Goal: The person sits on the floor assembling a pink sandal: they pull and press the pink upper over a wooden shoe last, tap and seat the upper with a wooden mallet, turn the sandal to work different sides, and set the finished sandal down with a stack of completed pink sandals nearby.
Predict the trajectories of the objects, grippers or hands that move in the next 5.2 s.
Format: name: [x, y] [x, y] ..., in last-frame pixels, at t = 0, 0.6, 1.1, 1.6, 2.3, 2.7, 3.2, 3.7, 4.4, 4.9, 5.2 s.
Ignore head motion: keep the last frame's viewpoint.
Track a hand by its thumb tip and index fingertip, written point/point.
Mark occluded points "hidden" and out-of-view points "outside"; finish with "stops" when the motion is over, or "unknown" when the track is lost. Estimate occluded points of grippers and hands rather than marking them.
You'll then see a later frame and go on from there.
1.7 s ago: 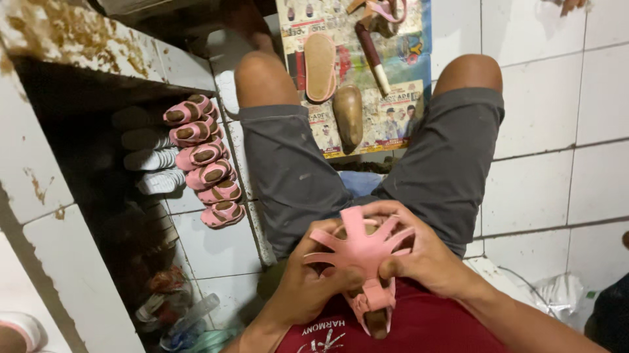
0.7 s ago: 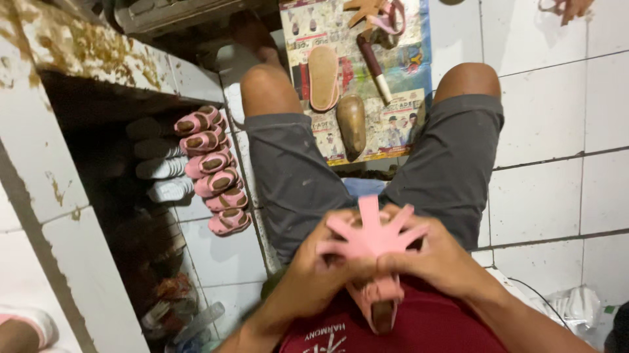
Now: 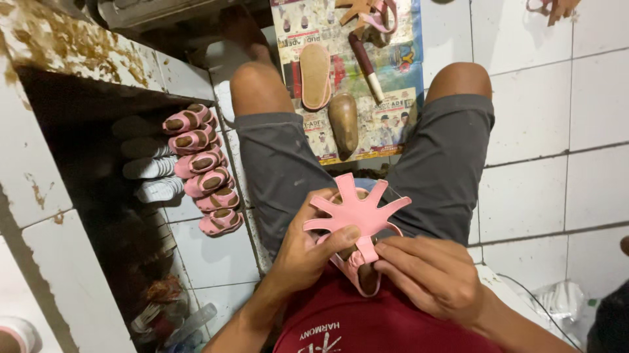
left hand: [350, 231]/[347, 195] [359, 248]/[357, 208] [371, 288]/[364, 239] [370, 289]/[362, 240] [368, 286]/[358, 235] [364, 276]/[357, 232] [357, 277]/[358, 234] [358, 283]/[354, 241] [341, 294]/[342, 242] [324, 292]/[318, 241] [320, 301]/[344, 262]
right hand: [389, 267]/[392, 251] [373, 254]/[376, 208] [389, 282]/[373, 238] [386, 276]/[373, 249] [381, 268]/[364, 238] [380, 266]/[361, 239] [376, 268]/[355, 230] [376, 275]/[350, 237] [378, 265]/[375, 269] [376, 266]/[365, 270] [366, 272]/[356, 275]

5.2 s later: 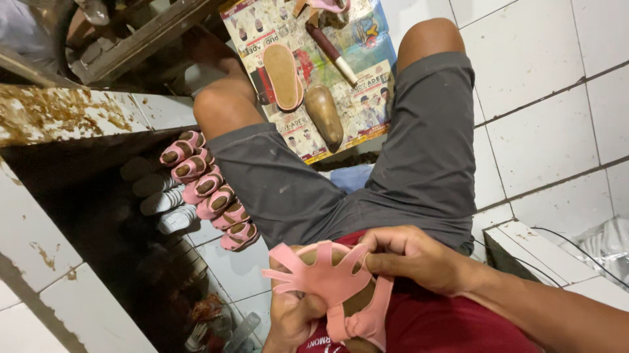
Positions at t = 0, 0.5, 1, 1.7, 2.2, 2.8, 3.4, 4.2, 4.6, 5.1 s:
left hand: [317, 303]/[342, 257] [336, 331]/[338, 279] [356, 287]/[356, 230] [352, 247]/[359, 248] [331, 236]/[340, 203] [348, 243]/[350, 240] [360, 274]/[372, 241] [346, 268]/[327, 217] [353, 264]/[345, 236] [362, 267]/[349, 239]
right hand: [367, 262]/[360, 267] [377, 299]/[292, 235] [381, 273]/[349, 242] [414, 237]/[382, 208] [359, 230]/[335, 205] [398, 230]/[370, 203] [434, 292]/[401, 261] [364, 266]/[340, 195] [358, 245]/[343, 220] [356, 223]/[370, 225]

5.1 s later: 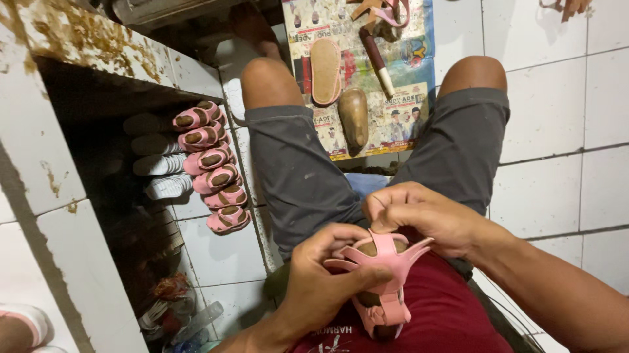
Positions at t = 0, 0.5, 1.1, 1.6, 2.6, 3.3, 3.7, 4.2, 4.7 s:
left hand: [380, 268]/[371, 239] [381, 274]/[372, 242] [383, 311]/[377, 270] [382, 279]/[367, 240] [351, 285]/[355, 252] [365, 265]/[370, 238] [369, 282]/[365, 244] [410, 335]/[411, 293] [390, 295]/[370, 258]
right hand: [380, 225]/[394, 229] [399, 241]/[390, 219] [417, 293]/[400, 268] [424, 248]/[384, 238] [377, 260]/[365, 236] [399, 235]/[393, 237] [391, 242]/[392, 253] [429, 308]/[352, 217] [413, 272]/[400, 233]

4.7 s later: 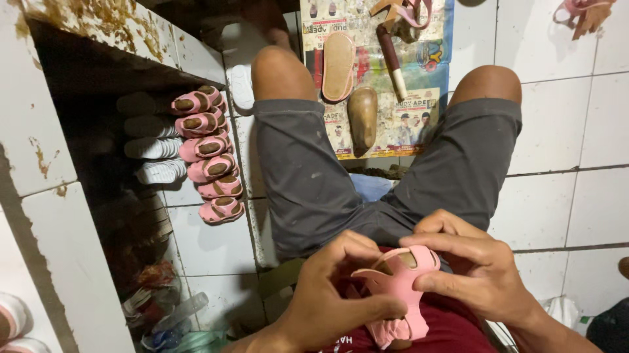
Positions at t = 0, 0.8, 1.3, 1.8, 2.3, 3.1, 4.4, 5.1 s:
left hand: [396, 306]/[378, 266] [399, 277]/[450, 225] [384, 269]/[382, 258] [381, 282]/[407, 249] [386, 270]/[383, 247] [349, 164]/[361, 150] [374, 177]/[361, 156] [353, 161]/[351, 137]
right hand: [420, 283]/[408, 242] [441, 307]/[420, 257] [414, 292]/[396, 250] [418, 328]/[415, 234] [402, 273]/[397, 205] [393, 204]/[409, 166] [396, 203]/[390, 180] [383, 212]/[402, 166]

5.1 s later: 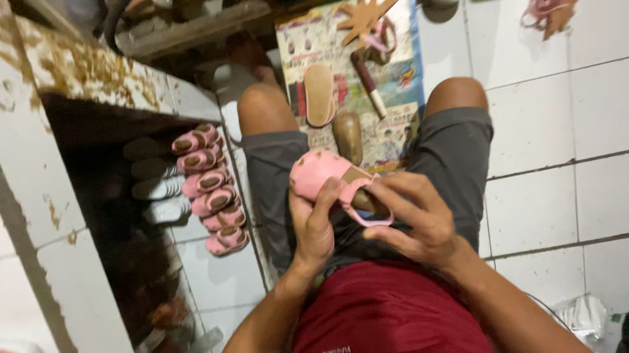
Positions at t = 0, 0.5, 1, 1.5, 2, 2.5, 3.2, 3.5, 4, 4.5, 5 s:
left hand: [333, 183]/[329, 162] [313, 194]/[302, 167] [354, 211]/[345, 175] [315, 180]/[335, 171] [358, 216]/[346, 177] [370, 182]/[341, 160] [326, 173]/[309, 162] [295, 164]/[285, 155] [307, 172]/[303, 159] [302, 168]/[298, 162] [304, 172]/[303, 164]
right hand: [366, 228]/[375, 184] [361, 222]/[366, 184] [365, 221]/[371, 184] [370, 220]/[369, 184] [367, 219]/[370, 183] [394, 165]/[386, 143] [354, 171]/[364, 146] [301, 166]/[296, 153] [306, 158]/[312, 147] [306, 142]/[311, 150] [305, 164]/[313, 156]

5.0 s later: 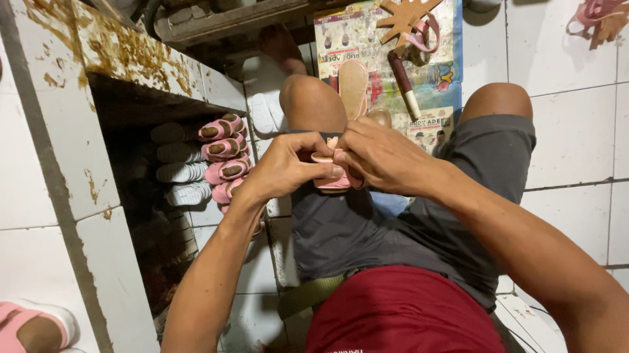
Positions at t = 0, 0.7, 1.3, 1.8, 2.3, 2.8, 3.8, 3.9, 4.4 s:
left hand: [336, 170]/[335, 161] [340, 203]/[333, 176] [340, 215]/[329, 205] [344, 211]/[330, 199] [341, 185]/[377, 168] [347, 189]/[381, 180] [334, 187]/[317, 181] [335, 189]/[318, 183] [337, 196]/[319, 189]
right hand: [338, 161]/[347, 153] [342, 203]/[344, 143] [351, 182]/[346, 170] [387, 160]/[361, 134] [353, 127]/[350, 138] [366, 134]/[363, 145] [339, 157]/[331, 139] [335, 156]/[330, 144] [350, 187]/[335, 172]

